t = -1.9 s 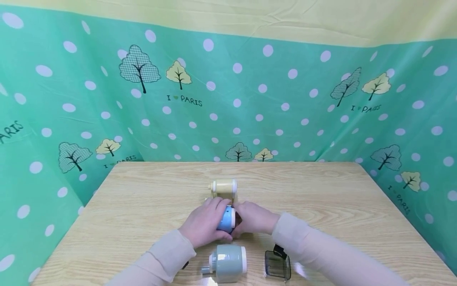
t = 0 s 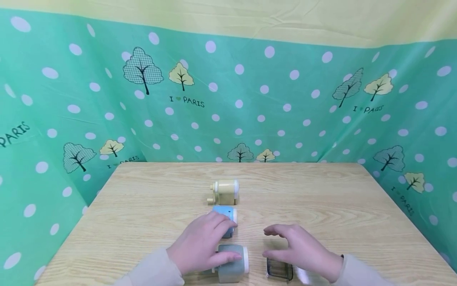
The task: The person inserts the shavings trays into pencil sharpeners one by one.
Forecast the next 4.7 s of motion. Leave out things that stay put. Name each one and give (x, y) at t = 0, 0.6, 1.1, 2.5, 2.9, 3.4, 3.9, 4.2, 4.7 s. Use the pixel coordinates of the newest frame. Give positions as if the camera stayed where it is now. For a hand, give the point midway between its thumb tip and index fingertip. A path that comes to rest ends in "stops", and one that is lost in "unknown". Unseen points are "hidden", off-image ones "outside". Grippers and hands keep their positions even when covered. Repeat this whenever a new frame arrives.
left hand: (236, 243) (237, 247) (241, 252) (249, 261) (247, 265) (245, 268) (243, 266) stops
right hand: (261, 244) (273, 260) (280, 267) (280, 272) stops

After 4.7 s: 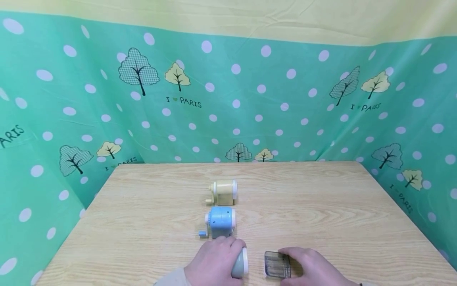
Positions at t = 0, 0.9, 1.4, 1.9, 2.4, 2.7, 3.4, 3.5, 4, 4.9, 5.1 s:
smoky transparent shavings tray: (278, 265) (269, 266) (267, 267) (263, 267) (260, 267) (260, 267) (256, 268) stops
right hand: (277, 271) (269, 272) (267, 273) (263, 272) (259, 272) (258, 271) (255, 271) (254, 271) (252, 271) (250, 270) (248, 271)

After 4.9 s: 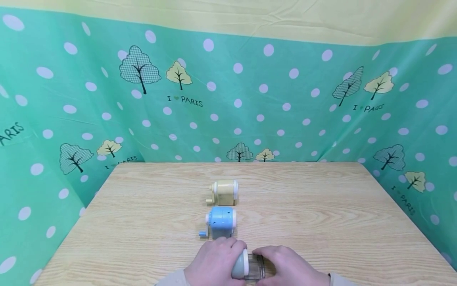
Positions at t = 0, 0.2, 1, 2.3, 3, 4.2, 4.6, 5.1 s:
right hand: (250, 272) (249, 272) (248, 272) (244, 272) (241, 272) (240, 275) stops

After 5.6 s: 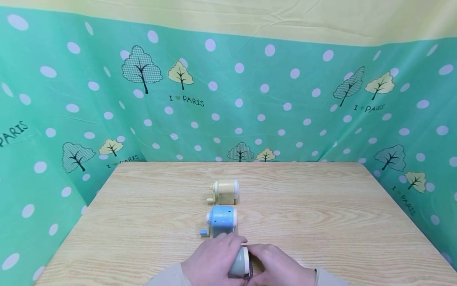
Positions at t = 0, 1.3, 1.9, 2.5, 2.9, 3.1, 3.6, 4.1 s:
left hand: (244, 263) (234, 267) stops

